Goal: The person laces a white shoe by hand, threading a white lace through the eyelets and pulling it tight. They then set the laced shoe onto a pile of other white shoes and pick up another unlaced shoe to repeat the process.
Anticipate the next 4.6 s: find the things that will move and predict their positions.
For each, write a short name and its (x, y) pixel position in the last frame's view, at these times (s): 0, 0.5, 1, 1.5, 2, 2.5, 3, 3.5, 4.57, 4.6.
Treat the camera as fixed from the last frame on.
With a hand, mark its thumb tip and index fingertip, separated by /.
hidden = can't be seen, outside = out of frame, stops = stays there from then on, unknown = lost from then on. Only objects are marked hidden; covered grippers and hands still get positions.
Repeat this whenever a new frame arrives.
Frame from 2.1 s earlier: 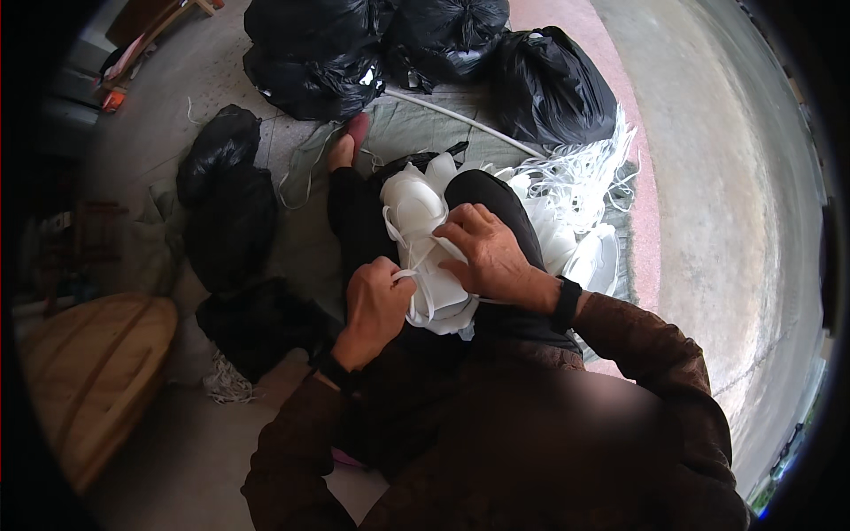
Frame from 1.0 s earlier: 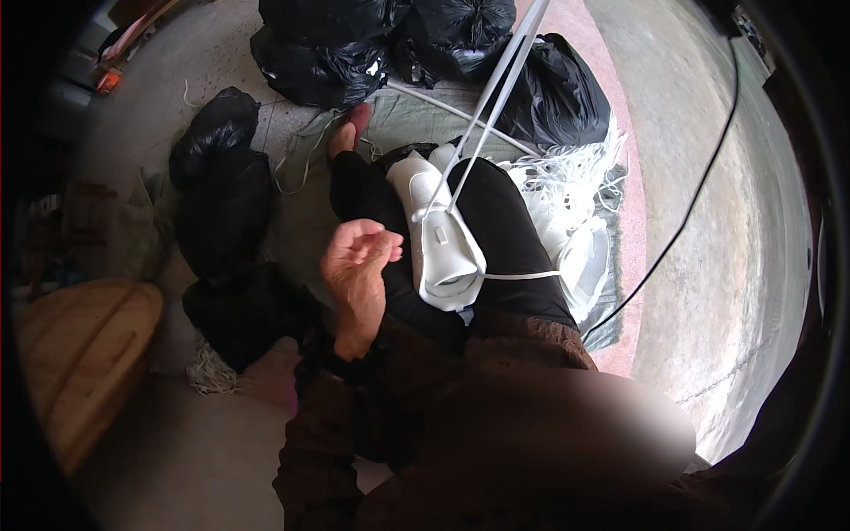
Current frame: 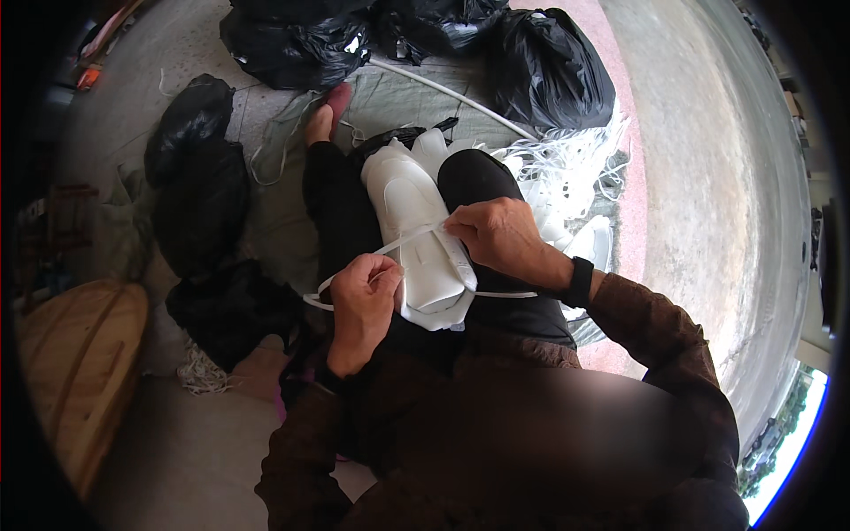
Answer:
white shoe: (421, 239) (416, 236) (417, 239) (416, 238) (416, 238) (408, 231) (408, 225) (431, 235) (423, 232) (421, 233)
white shoelace: (409, 236) (409, 234) (407, 236) (410, 233) (414, 235) (407, 234) (401, 228) (432, 237) (424, 228) (422, 229)
left hand: (390, 267)/(395, 267) (385, 245)/(383, 240) (398, 240)/(376, 229) (387, 265)/(369, 219) (390, 265)/(388, 244) (415, 282)/(412, 276) (401, 257)/(409, 254) (326, 268)/(321, 266) (420, 258)/(400, 254) (422, 262)/(402, 256)
right hand: (458, 229)/(461, 229) (451, 241)/(444, 234) (445, 234)/(446, 231) (457, 244)/(454, 227) (458, 249)/(442, 237) (444, 306)/(440, 299) (417, 261)/(422, 254) (553, 154)/(551, 155) (462, 219)/(469, 216) (450, 225)/(451, 217)

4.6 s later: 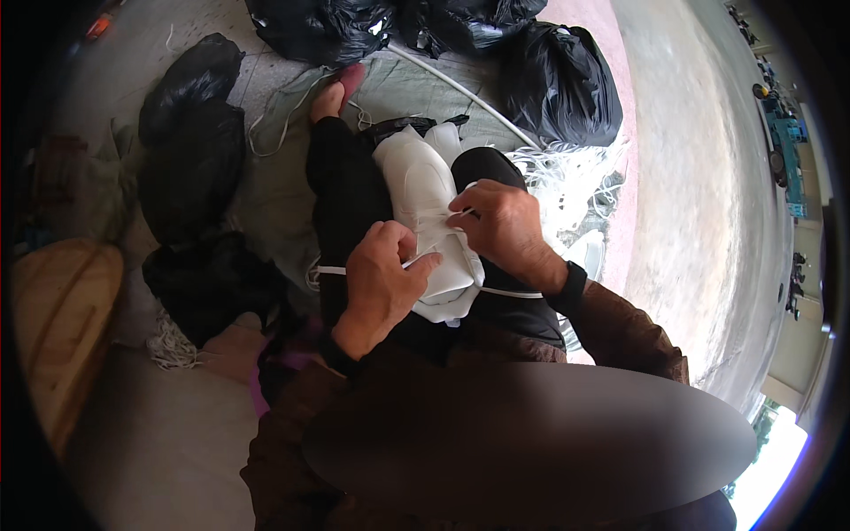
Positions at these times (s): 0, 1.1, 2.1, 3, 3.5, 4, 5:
white shoelace: (433, 219) (432, 227) (423, 235) (429, 218) (391, 258) (418, 238) (412, 238)
left hand: (429, 253)/(410, 245) (427, 260)/(405, 248) (355, 253)/(336, 271) (393, 279)/(390, 272) (241, 280)/(266, 303) (215, 315)/(229, 309) (396, 245)/(394, 242)
right hand: (461, 219)/(463, 211) (443, 232)/(461, 229) (466, 222)/(477, 215) (462, 229)/(463, 219) (434, 249)/(451, 227) (470, 238)/(471, 238) (443, 279)/(430, 262)

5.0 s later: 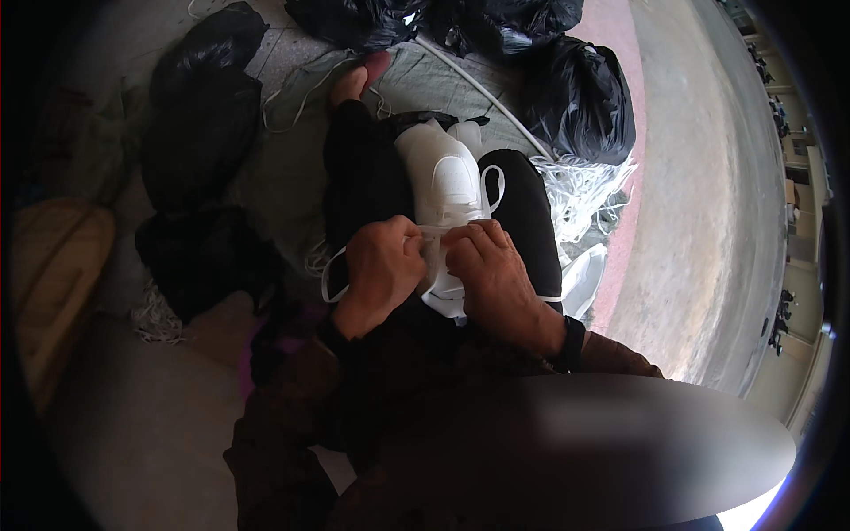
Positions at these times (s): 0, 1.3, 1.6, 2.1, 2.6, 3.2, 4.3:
white shoelace: (436, 230) (418, 225) (424, 227) (429, 227) (430, 212) (420, 207) (390, 214)
left hand: (417, 236)/(416, 232) (436, 279)/(456, 281) (429, 271)/(438, 307) (430, 271)/(447, 303) (437, 269)/(457, 309) (432, 271)/(462, 300) (439, 267)/(433, 210)
right hand: (463, 274)/(454, 256) (463, 242)/(472, 232) (462, 245)/(476, 228) (469, 236)/(469, 225) (485, 239)/(480, 218) (467, 251)/(463, 241) (449, 240)/(460, 219)

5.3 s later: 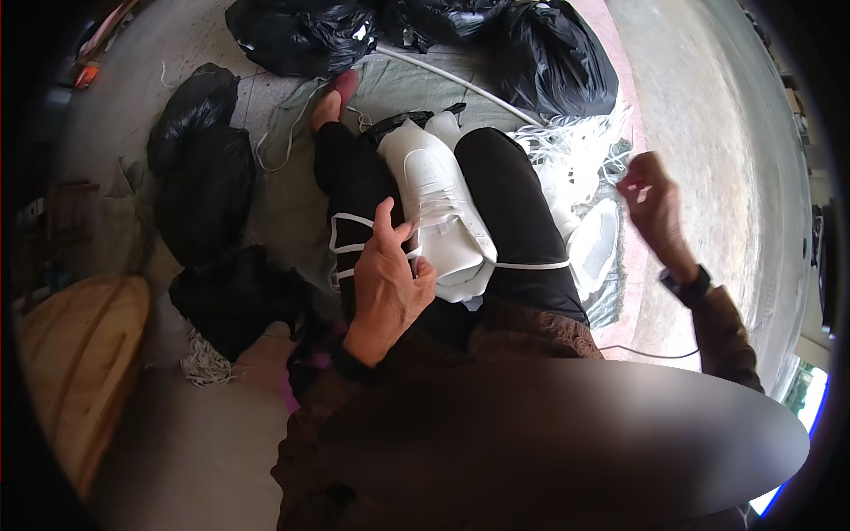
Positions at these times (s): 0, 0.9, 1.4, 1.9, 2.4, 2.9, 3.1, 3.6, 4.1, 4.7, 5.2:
white shoe: (437, 215) (428, 218) (428, 211) (431, 208) (434, 205) (434, 205) (434, 205) (434, 210) (439, 200) (443, 196) (432, 211)
white shoelace: (428, 223) (443, 214) (421, 239) (429, 234) (425, 234) (427, 216) (424, 230) (405, 236) (432, 220) (437, 211) (414, 230)
left hand: (417, 260)/(386, 201) (404, 262)/(383, 210) (390, 254)/(381, 260) (384, 254)/(370, 263) (424, 291)/(411, 246) (385, 283)/(390, 213) (322, 292)/(344, 268) (317, 242)/(307, 220) (415, 228)/(414, 226) (431, 224)/(426, 201) (396, 256)/(383, 235)
right hand: (620, 180)/(631, 169) (646, 166)/(648, 146) (453, 215)/(457, 207) (457, 206)/(469, 214) (477, 323)/(465, 316) (484, 382)/(477, 382) (557, 283)/(557, 276) (472, 252)/(466, 270) (469, 255)/(471, 271) (457, 298)/(468, 297) (464, 215)/(471, 202)

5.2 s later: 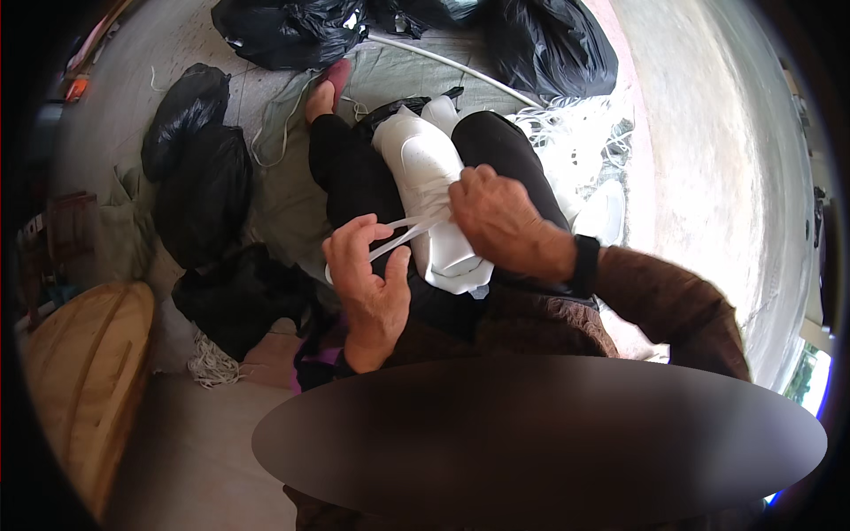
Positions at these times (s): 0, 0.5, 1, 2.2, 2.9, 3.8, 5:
white shoelace: (414, 223) (421, 227) (462, 206) (439, 205) (441, 216) (435, 219) (439, 207)
left hand: (398, 252)/(383, 231) (467, 300)/(463, 294) (436, 302)/(422, 286) (420, 225)/(410, 240) (258, 351)/(263, 349) (408, 253)/(408, 238) (421, 231)/(420, 229)
right hand: (466, 205)/(473, 191) (482, 230)/(489, 213) (658, 26)/(657, 27) (443, 178)/(451, 178) (633, 205)/(637, 209) (487, 221)/(486, 217) (481, 221)/(469, 208)

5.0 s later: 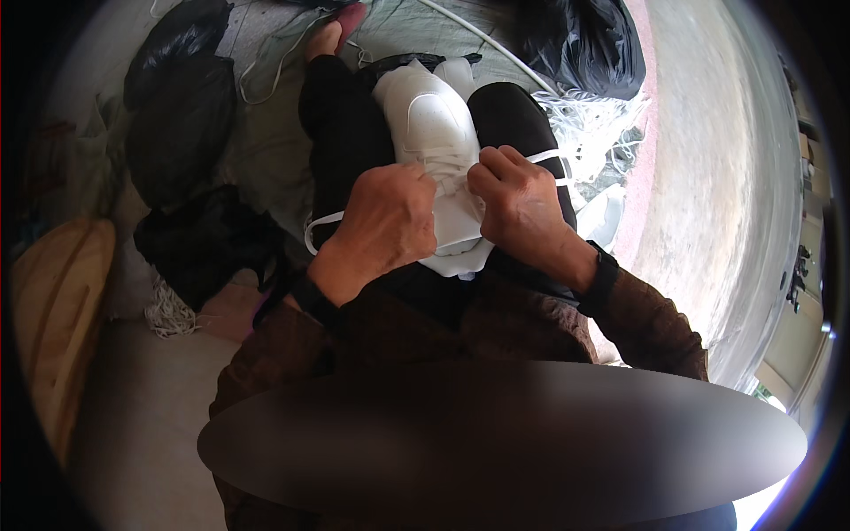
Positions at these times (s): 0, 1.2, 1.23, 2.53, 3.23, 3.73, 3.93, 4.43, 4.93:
white shoelace: (445, 175) (432, 190) (430, 190) (429, 199) (433, 198) (433, 202) (436, 202) (458, 190) (449, 196)
left hand: (420, 198)/(419, 196) (410, 213)/(389, 181) (410, 214)/(389, 182) (163, 247)/(178, 257) (120, 250)/(127, 261) (403, 226)/(401, 221) (402, 219)/(390, 215) (433, 204)/(430, 204) (414, 219)/(414, 196)
right hand: (487, 199)/(478, 183) (472, 219)/(467, 207) (463, 228)/(458, 218) (508, 190)/(517, 187) (495, 194)/(500, 191) (490, 201)/(494, 197) (486, 199)/(495, 198) (491, 205)/(496, 201) (490, 218)/(482, 195)

